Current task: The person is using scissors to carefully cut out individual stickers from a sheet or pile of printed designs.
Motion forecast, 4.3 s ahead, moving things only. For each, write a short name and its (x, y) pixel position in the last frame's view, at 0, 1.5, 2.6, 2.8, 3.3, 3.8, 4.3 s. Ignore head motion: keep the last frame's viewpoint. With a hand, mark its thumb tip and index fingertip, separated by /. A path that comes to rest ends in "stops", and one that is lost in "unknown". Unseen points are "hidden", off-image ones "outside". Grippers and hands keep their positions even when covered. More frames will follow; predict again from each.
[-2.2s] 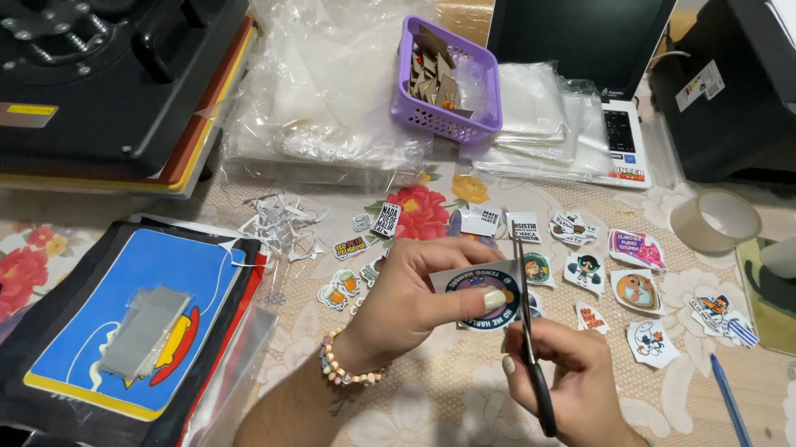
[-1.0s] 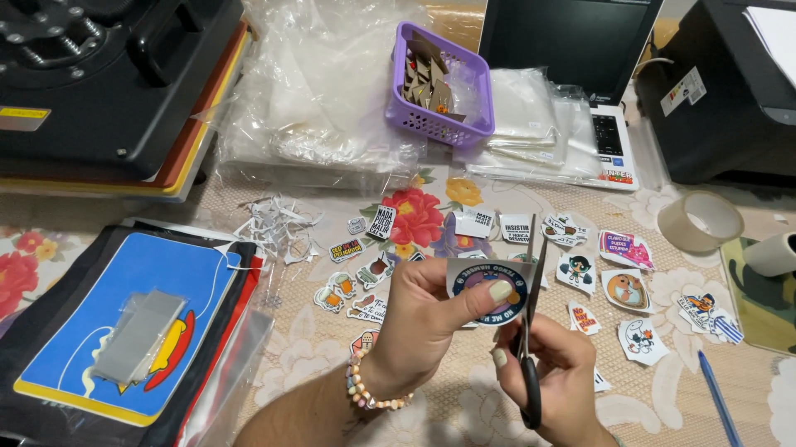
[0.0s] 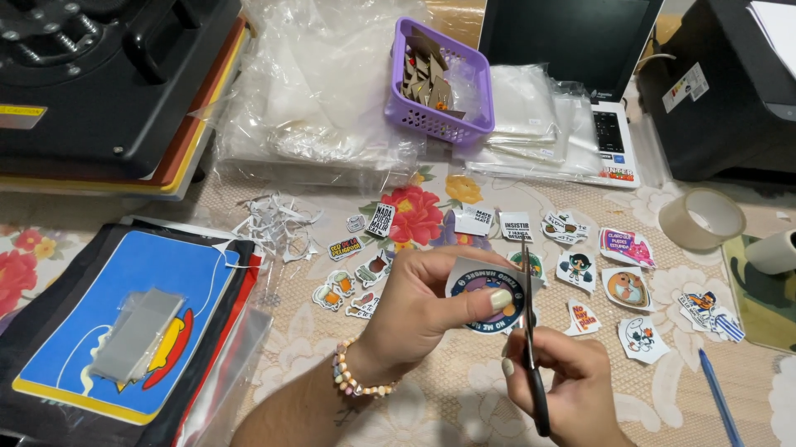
black-handled scissors: (530, 338) (551, 347) (536, 334) (538, 339) (541, 344) (526, 336) (529, 333)
round navy cartoon sticker: (488, 299) (508, 305) (498, 294) (499, 297) (499, 301) (489, 288) (492, 294)
left hand: (508, 299)/(512, 284) (517, 318)/(525, 299) (512, 297)/(508, 305) (513, 301)/(504, 311) (511, 309)/(513, 300) (508, 290)/(509, 257) (513, 295)/(506, 311)

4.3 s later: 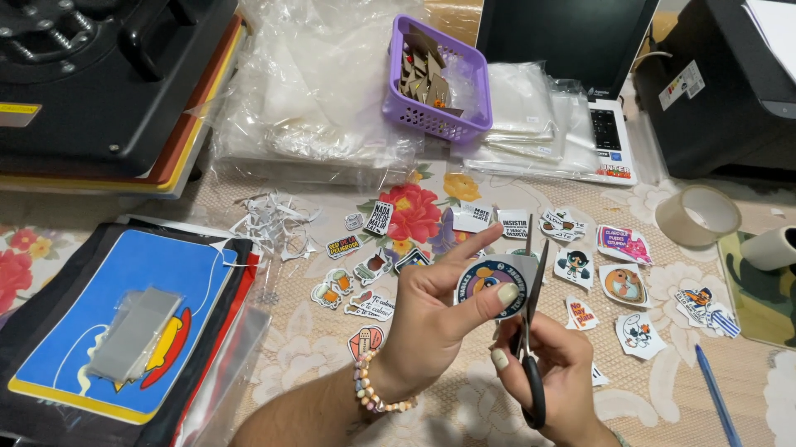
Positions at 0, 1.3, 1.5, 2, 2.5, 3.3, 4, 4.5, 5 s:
black-handled scissors: (527, 329) (539, 337) (527, 338) (529, 333) (532, 338) (535, 347) (537, 339) (534, 336) (532, 335)
round navy cartoon sticker: (491, 289) (502, 294) (492, 289) (495, 297) (495, 300) (497, 314) (502, 304) (497, 304) (494, 307)
left hand: (512, 290)/(505, 306) (522, 302)/(518, 301) (510, 285)/(516, 273) (513, 293)/(518, 278) (514, 297)/(519, 278) (515, 316)/(502, 319) (521, 303)/(523, 286) (520, 301)/(523, 279) (517, 304)/(518, 291)
right hand: (494, 349)/(502, 348) (509, 361)/(516, 361) (501, 362)/(507, 359) (497, 351)/(503, 349) (504, 358)/(513, 362) (513, 366)/(517, 367) (504, 362)/(514, 358) (506, 353)/(510, 352) (503, 353)/(510, 357)

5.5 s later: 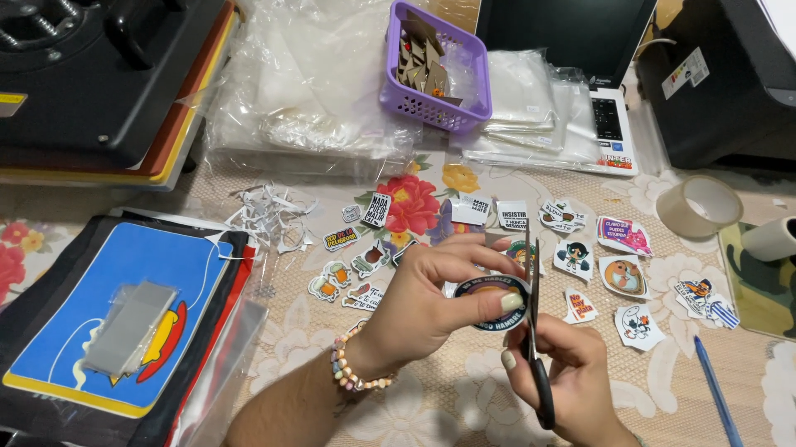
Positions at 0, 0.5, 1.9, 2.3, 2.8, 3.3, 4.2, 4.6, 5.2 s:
black-handled scissors: (534, 332) (538, 346) (544, 347) (543, 354) (559, 343) (554, 338) (555, 346) stops
round navy cartoon sticker: (491, 303) (492, 315) (499, 315) (495, 319) (518, 294) (514, 301) (512, 308) stops
left hand: (516, 299)/(514, 298) (513, 321)/(513, 312) (522, 313)/(522, 311) (518, 319)/(528, 304) (528, 302)/(532, 294) (518, 308)/(504, 318) (524, 316)/(519, 317) (526, 306)/(509, 322) (525, 313)/(512, 323)
right hand: (503, 350)/(511, 354) (514, 372)/(522, 372) (524, 373)/(526, 369) (526, 380)/(531, 387) (527, 366)/(532, 362) (520, 355)/(526, 354) (530, 371)/(535, 371) (532, 370)/(539, 371) (531, 365)/(537, 364)

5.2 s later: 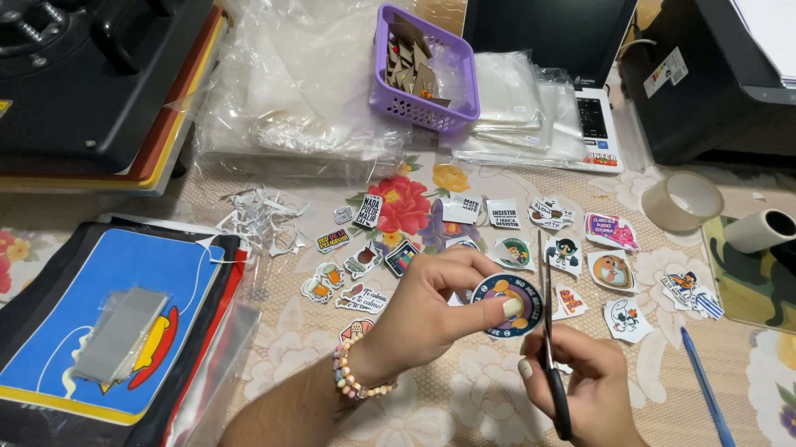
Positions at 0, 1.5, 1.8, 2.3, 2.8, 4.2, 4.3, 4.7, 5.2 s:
black-handled scissors: (547, 338) (447, 301) (433, 294) (516, 272) (556, 282) (546, 285) stops
round navy cartoon sticker: (506, 305) (407, 329) stops
round navy cartoon sticker: (461, 248) (461, 248) (461, 248) (461, 248) (461, 248) (461, 248) (461, 248) (463, 256) (487, 221)
white paper offcut: hidden (319, 201) (277, 195) (284, 213) hidden hidden hidden hidden hidden
left hand: (514, 307)/(502, 317) (296, 194)/(319, 171) (264, 182)/(276, 156) (265, 180)/(278, 156) (369, 218)/(399, 179) (452, 236)/(454, 200) (455, 233)/(453, 232) (449, 251)/(445, 244) (477, 214)/(481, 203)
right hand: (522, 359)/(528, 358) (417, 330)/(431, 309) (414, 327)/(420, 309) (480, 296)/(496, 267) (525, 304)/(531, 288) (516, 307)/(523, 295) (516, 307)/(522, 296) (517, 306)/(523, 295) (507, 304)/(526, 285)

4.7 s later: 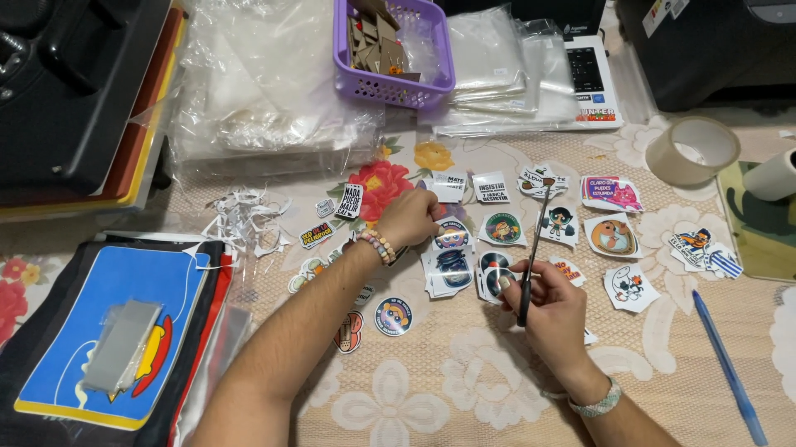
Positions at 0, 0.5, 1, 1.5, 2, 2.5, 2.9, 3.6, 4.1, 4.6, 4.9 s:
black-handled scissors: (532, 258) (532, 254) (517, 189) (566, 179) (475, 244) stops
round navy cartoon sticker: (451, 235) (462, 198) (451, 222) (459, 196) (435, 199) (434, 208) (438, 212) (430, 211) (434, 217) (427, 214) (424, 213)
left hand: (438, 231)/(432, 224) (451, 192)/(455, 180) (475, 206)/(463, 165) (477, 204)/(472, 193) (442, 204)/(440, 207) (446, 204)/(429, 231) (451, 211)/(429, 236) (447, 207)/(414, 242) (451, 209)/(426, 238) (446, 206)/(400, 240) (443, 207)/(400, 239)
right hand: (504, 283)/(511, 271) (494, 282)/(514, 260) (463, 228)/(489, 203) (475, 206)/(507, 189) (435, 276)/(443, 270) (443, 278)/(452, 279) (448, 275)/(469, 286) (448, 274)/(456, 277) stops

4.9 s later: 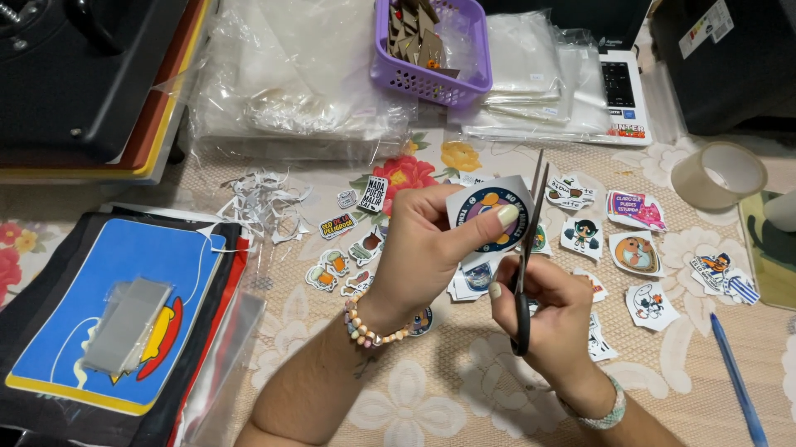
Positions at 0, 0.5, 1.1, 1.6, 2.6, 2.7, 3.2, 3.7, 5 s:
black-handled scissors: (526, 255) (526, 257) (525, 260) (525, 262) (534, 263) (534, 263) (524, 269) (541, 260) (543, 272)
round navy cartoon sticker: (493, 220) (490, 225) (487, 232) (484, 231) (496, 242) (496, 242) (484, 241) (503, 231) (508, 241)
left hand: (510, 215)/(461, 243) (512, 222)/(454, 245) (510, 228)/(511, 223) (508, 231)/(506, 231) (519, 235)/(489, 265) (516, 236)/(485, 265) (508, 241)/(477, 262) (522, 254)/(485, 271) (527, 245)/(534, 228)
right hand: (492, 285)/(500, 287) (493, 288)/(499, 289) (495, 291)/(499, 284) (499, 297)/(502, 294) (502, 290)/(507, 290) (505, 291)/(507, 290) (502, 301)/(503, 299) (505, 293)/(511, 294) (506, 301)/(511, 301)

